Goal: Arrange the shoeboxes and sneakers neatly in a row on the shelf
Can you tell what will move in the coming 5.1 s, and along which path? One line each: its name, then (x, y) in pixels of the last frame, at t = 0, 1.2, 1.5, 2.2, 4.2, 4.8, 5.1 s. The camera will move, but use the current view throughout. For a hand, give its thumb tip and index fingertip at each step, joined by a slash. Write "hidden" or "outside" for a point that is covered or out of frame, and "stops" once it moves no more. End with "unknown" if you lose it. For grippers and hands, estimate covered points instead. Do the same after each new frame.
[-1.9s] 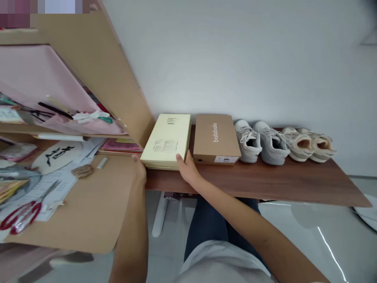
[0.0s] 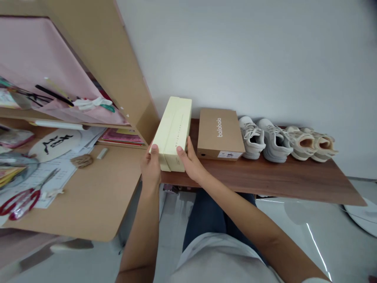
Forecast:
brown cardboard shoebox: (220, 134) (220, 134) (220, 134) (220, 134) (225, 131) (230, 133) (230, 134)
left hand: (154, 147)/(160, 142) (140, 147)/(144, 143) (142, 142)/(143, 138) (147, 142)/(149, 137) (216, 150)/(199, 137) (215, 154)/(212, 144) (208, 156)/(208, 154)
right hand: (179, 149)/(189, 137) (190, 152)/(194, 142) (189, 150)/(186, 143) (185, 147)/(191, 144) unknown

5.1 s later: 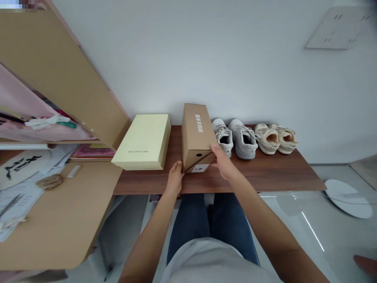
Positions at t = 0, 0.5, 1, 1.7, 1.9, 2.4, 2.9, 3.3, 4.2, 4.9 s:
brown cardboard shoebox: (198, 138) (191, 139) stops
white sneaker with gray sole: (223, 138) (223, 138) (223, 138) (223, 138) (223, 138) (222, 134) (231, 136) (233, 139) (228, 141) (228, 143)
white sneaker with gray sole: (243, 139) (243, 139) (243, 139) (243, 139) (243, 139) (243, 137) (253, 136) (257, 140) (252, 141) (251, 142)
left hand: (180, 161)/(182, 159) (168, 154)/(166, 151) (172, 150)/(166, 145) (214, 160)/(204, 142) (231, 161)/(227, 145) (235, 149)/(229, 141) (233, 145)/(229, 143) (231, 150)/(229, 148) (218, 149)/(221, 151) (133, 169)/(116, 170)
right hand: (212, 144)/(208, 138) (219, 148)/(216, 140) (207, 155)/(205, 147) (247, 157)/(245, 146) (260, 155)/(256, 146) (246, 149)/(249, 141) (257, 146)/(264, 146) (263, 150)/(268, 150) (267, 150)/(261, 151) unknown

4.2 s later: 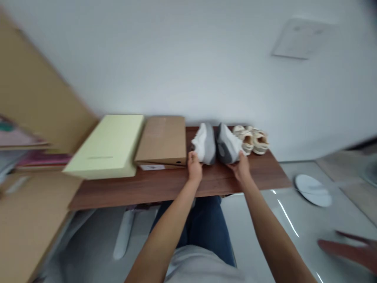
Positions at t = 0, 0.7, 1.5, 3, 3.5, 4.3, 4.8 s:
pale yellow shoebox: (108, 146) (108, 146) (92, 149) (118, 144) stops
cream sneaker with brown sole: (244, 139) (244, 139) (244, 139) (244, 139) (244, 137) (250, 144) (254, 149)
cream sneaker with brown sole: (259, 140) (259, 140) (259, 140) (259, 140) (258, 137) (268, 144) (269, 147)
left hand: (194, 153)/(198, 154) (92, 179)/(70, 182) (82, 159)/(59, 155) (161, 174)/(157, 156) (255, 161)/(257, 150) unknown

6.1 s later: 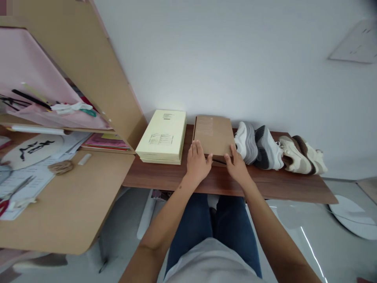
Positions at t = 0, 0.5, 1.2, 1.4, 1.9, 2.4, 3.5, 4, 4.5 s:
pale yellow shoebox: (163, 137) (163, 138) (164, 138) (164, 137) (164, 138) (163, 138) (162, 136) (165, 137) (171, 137)
left hand: (211, 157)/(198, 142) (129, 145)/(134, 142) (136, 135)/(141, 134) (138, 137)/(145, 138) (137, 139)/(150, 141) (139, 140)/(150, 142) (146, 139)/(138, 130) (144, 141)/(152, 142) (150, 150)/(152, 151)
right hand: (226, 157)/(232, 146) (173, 157)/(179, 139) (169, 144)/(183, 134) (171, 145)/(186, 136) (170, 145)/(182, 137) (170, 146)/(180, 139) (158, 142)/(173, 135) unknown

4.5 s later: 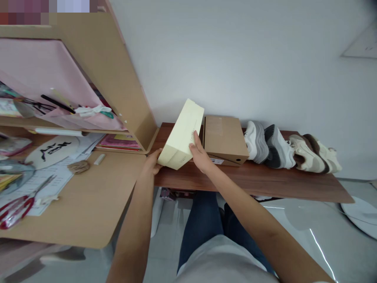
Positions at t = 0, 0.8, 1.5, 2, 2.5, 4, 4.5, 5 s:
pale yellow shoebox: (182, 135) (170, 137) stops
brown cardboard shoebox: (225, 140) (225, 140) (225, 140) (225, 140) (224, 139) (218, 134) (226, 133) (220, 134)
left hand: (162, 148)/(163, 149) (148, 142)/(147, 138) (150, 143)/(148, 141) (183, 136)/(176, 125) unknown

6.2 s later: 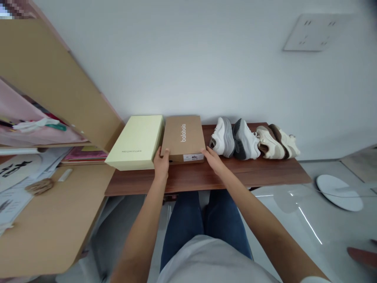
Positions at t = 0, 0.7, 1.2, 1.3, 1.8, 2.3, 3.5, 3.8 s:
white sneaker with gray sole: (222, 137) (223, 136) (223, 135) (221, 135) (215, 134) (214, 134) (212, 137) (212, 137)
white sneaker with gray sole: (246, 139) (245, 139) (246, 137) (246, 135) (236, 134) (232, 137) stops
cream sneaker with brown sole: (270, 143) (270, 143) (270, 143) (270, 143) (270, 143) (270, 143) (260, 133) (257, 131)
cream sneaker with brown sole: (286, 141) (286, 141) (286, 141) (286, 141) (286, 141) (286, 141) (275, 131) (271, 131)
left hand: (168, 150)/(163, 146) (227, 155)/(217, 143) (226, 150)/(222, 145) (227, 148)/(225, 142) (224, 151)/(224, 145) (231, 149)/(230, 139) unknown

